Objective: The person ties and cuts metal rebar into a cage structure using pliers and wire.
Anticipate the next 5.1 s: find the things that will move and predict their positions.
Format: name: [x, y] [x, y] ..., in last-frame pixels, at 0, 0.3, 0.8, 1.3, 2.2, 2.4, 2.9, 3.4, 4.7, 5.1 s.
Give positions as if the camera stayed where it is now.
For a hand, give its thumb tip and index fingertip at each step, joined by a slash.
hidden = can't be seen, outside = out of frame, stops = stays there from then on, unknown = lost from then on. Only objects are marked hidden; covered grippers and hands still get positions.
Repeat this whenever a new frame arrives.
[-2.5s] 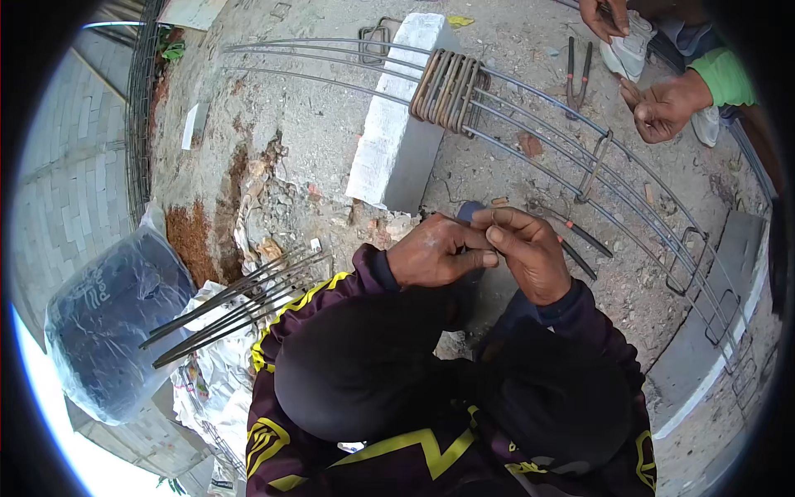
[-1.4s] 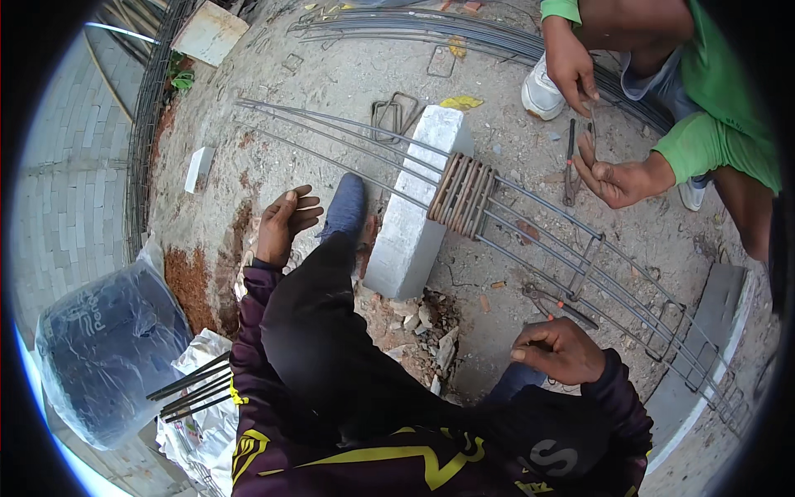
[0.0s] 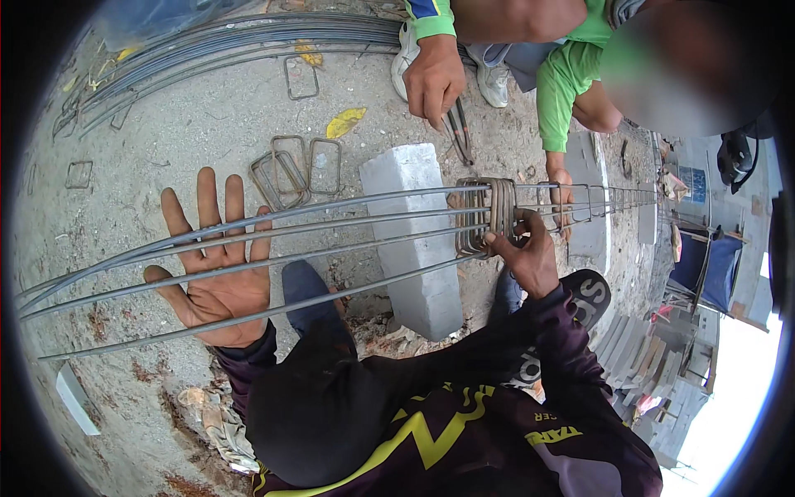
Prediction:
long rebar cage: [447, 224] [446, 223] [435, 226] [423, 213] [423, 213] [423, 213] [423, 213] [423, 213] [451, 208] [456, 208]
bunch of rectangular steel stirrups: [487, 217] [410, 230] [259, 244] [252, 238] stops
thin tie wire: hidden hidden hidden [401, 287] [441, 271] [464, 276] [510, 284] [497, 282] [447, 249] [453, 253]
rectangular steel stirrup: hidden [475, 212] [475, 212] [475, 212] [475, 212] [475, 212] [475, 212] [475, 212] [456, 215] [458, 213]
left hand: [144, 275]/[167, 188] [157, 260]/[194, 174] [187, 253]/[218, 198] [157, 371]/[181, 359] [435, 277]/[438, 258] [454, 280]/[453, 268] [510, 278]/[506, 265] [508, 272]/[500, 264] [454, 247]/[451, 235] [455, 246]/[457, 240]
right hand: [488, 236]/[519, 217] [411, 279]/[445, 228] [393, 323]/[382, 299] [399, 290]/[393, 298] [446, 271]/[441, 272] [476, 280]/[457, 281] [511, 290]/[482, 293] [496, 290]/[488, 304] [440, 254]/[426, 261] [450, 272]/[449, 270]

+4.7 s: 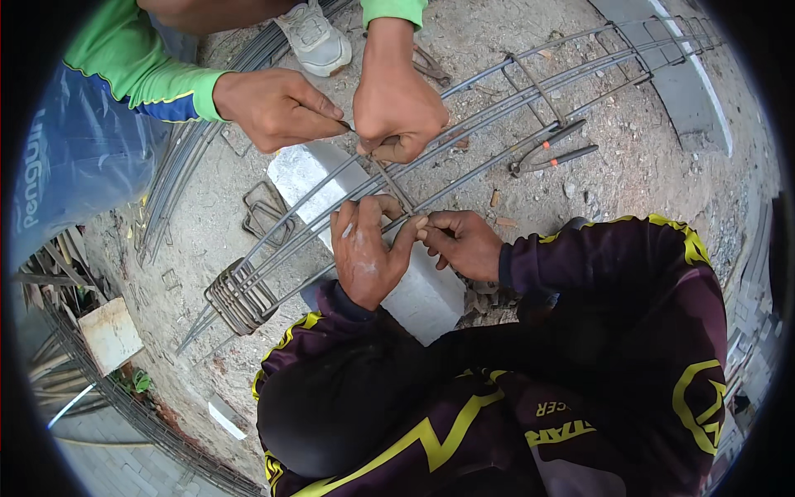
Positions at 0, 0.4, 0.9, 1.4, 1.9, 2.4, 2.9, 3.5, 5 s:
long rebar cage: [416, 164] [423, 161] [416, 163] [427, 161] [414, 159] [424, 150] [421, 164] [415, 173] [393, 188]
thin tie wire: [419, 224] [421, 230] [428, 230] [426, 217] [423, 216] [420, 216] [417, 215] [419, 219] [439, 221]
left hand: [417, 221]/[395, 214] [416, 221]/[404, 217] [418, 232]/[416, 217] [418, 228]/[415, 225] [408, 224]/[399, 228] [412, 220]/[398, 223] [410, 222]/[401, 227] [412, 223]/[403, 227] [411, 241]/[427, 219]
right hand: [416, 232]/[414, 241] [432, 251]/[433, 249] [466, 234]/[443, 234] [463, 184]/[465, 181] [466, 198]/[463, 184] [442, 219]/[442, 201] [484, 204]/[457, 171] [454, 216]/[419, 197] [457, 242]/[459, 240]

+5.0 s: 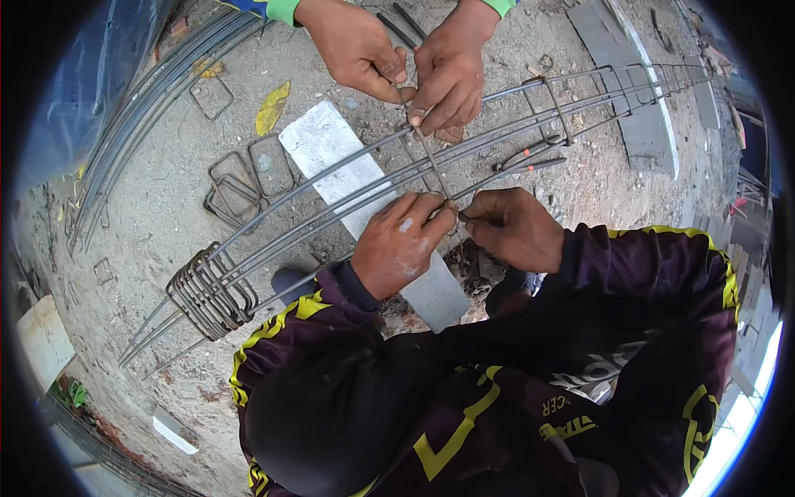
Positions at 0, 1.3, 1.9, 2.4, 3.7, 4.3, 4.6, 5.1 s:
long rebar cage: [404, 174] [397, 179] [428, 165] [397, 180] [408, 173] [405, 177] [413, 170] [403, 171]
orange-and-black handled pliers: [528, 159] [528, 159] [528, 159] [527, 175] [531, 223] [501, 256] [495, 259] [503, 251]
thin tie wire: [457, 211] [460, 194] [458, 209] [466, 225] [474, 203] [451, 205] [448, 207] [478, 216]
rectangular steel stirrup: [427, 162] [417, 146] [425, 154] [410, 151] [423, 148] stops
left hand: [426, 229]/[449, 208] [442, 205]/[451, 173] [440, 210]/[448, 188] [441, 217]/[446, 191] [442, 210]/[462, 180] [432, 205]/[454, 179] [435, 186]/[451, 176] [430, 192]/[446, 178]
right hand: [474, 231]/[469, 230] [474, 196]/[477, 199] [534, 212]/[533, 183] [555, 191]/[552, 180] [577, 261]/[589, 249] [518, 300]/[524, 282] [506, 306]/[511, 286] [530, 301]/[540, 254]

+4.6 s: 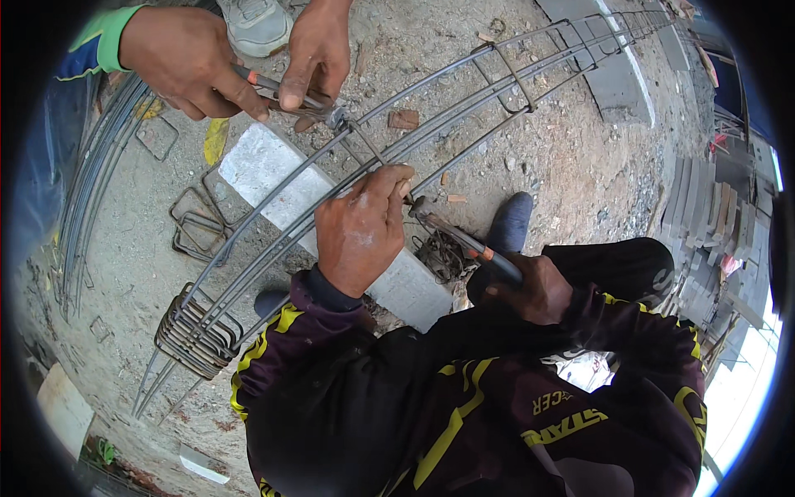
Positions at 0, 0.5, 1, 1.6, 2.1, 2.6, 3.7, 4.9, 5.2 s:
long rebar cage: [366, 171] [356, 175] [356, 177] [336, 192] stops
orange-and-black handled pliers: [472, 246] [478, 244] [465, 242] [484, 279] [472, 236] [473, 254] [486, 233] [350, 315] [426, 250]
thin tie wire: [411, 203] [443, 209] [443, 200] [431, 193] [421, 188] [428, 210] [447, 181] [201, 331] [214, 331]
rectangular steel stirrup: [369, 152] [367, 153] [370, 154] [365, 173] stops
left hand: [391, 186]/[406, 172] [387, 193]/[401, 175] [394, 200]/[409, 184] [467, 291]/[512, 251] [507, 238]/[504, 228] [506, 257]/[509, 233] [530, 261]/[529, 253] [181, 335]/[205, 329] [223, 353]/[230, 338]
right hand: [492, 293]/[494, 270] [515, 287]/[518, 237] [483, 275]/[487, 260] [484, 300]/[493, 311] [509, 280]/[536, 255] [499, 324]/[509, 319] [516, 296]/[524, 281] [383, 367]/[369, 329] [436, 305]/[449, 253]

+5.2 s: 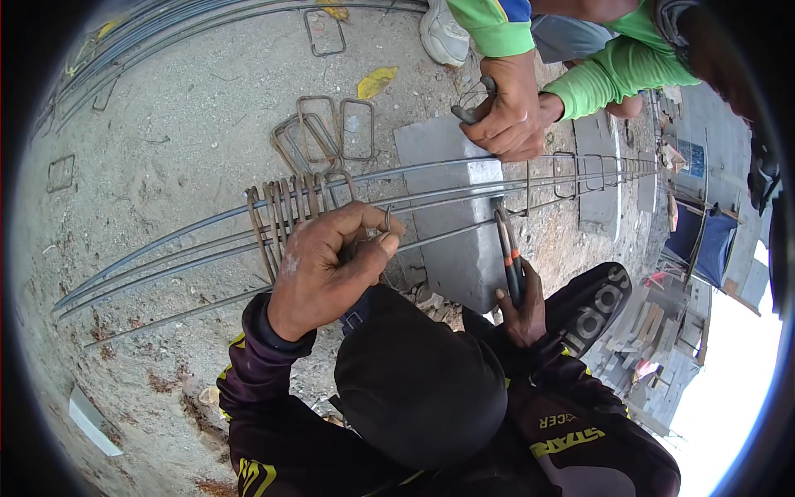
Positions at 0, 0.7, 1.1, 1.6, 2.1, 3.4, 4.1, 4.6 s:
bunch of rectangular steel stirrups: [286, 217] [286, 217] [263, 210] [274, 219] [297, 201] [219, 253] stops
thin tie wire: [386, 221] [450, 262] [418, 279] [412, 280] [444, 273] [396, 278] [401, 273] [394, 275]
rectangular steel stirrup: [340, 193] [340, 193] [345, 213] [380, 216] [391, 200] [384, 209] [401, 204] [404, 207]
left hand: [393, 247]/[394, 239] [426, 275]/[427, 226] [352, 271]/[335, 160] [381, 257]/[379, 154] [344, 265]/[348, 163] [393, 259]/[390, 251] [395, 250]/[399, 149] [413, 247]/[407, 150]
right hand: [498, 295]/[519, 261] [456, 275]/[443, 279] [436, 293]/[424, 282] [426, 292]/[414, 282] [460, 276]/[439, 271] [403, 322]/[391, 298] [414, 297]/[389, 279] [412, 292]/[394, 271]

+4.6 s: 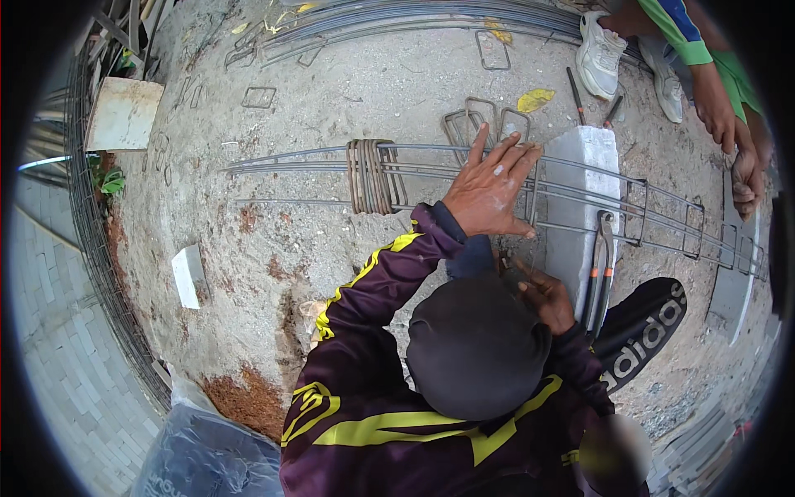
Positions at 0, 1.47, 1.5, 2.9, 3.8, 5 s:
thin tie wire: [512, 265] [521, 238] [521, 238] [538, 223] [535, 231] [508, 231]
left hand: [530, 235]/[537, 146] [527, 226]/[515, 208] [525, 226]/[514, 208] [537, 227]/[527, 221] [536, 227]/[526, 220] [514, 221]/[506, 216]
right hand: [520, 285]/[513, 262] [507, 251]/[518, 235] [508, 253]/[523, 232] [556, 228]/[557, 203] [535, 266]/[548, 239] [514, 259]/[520, 240]

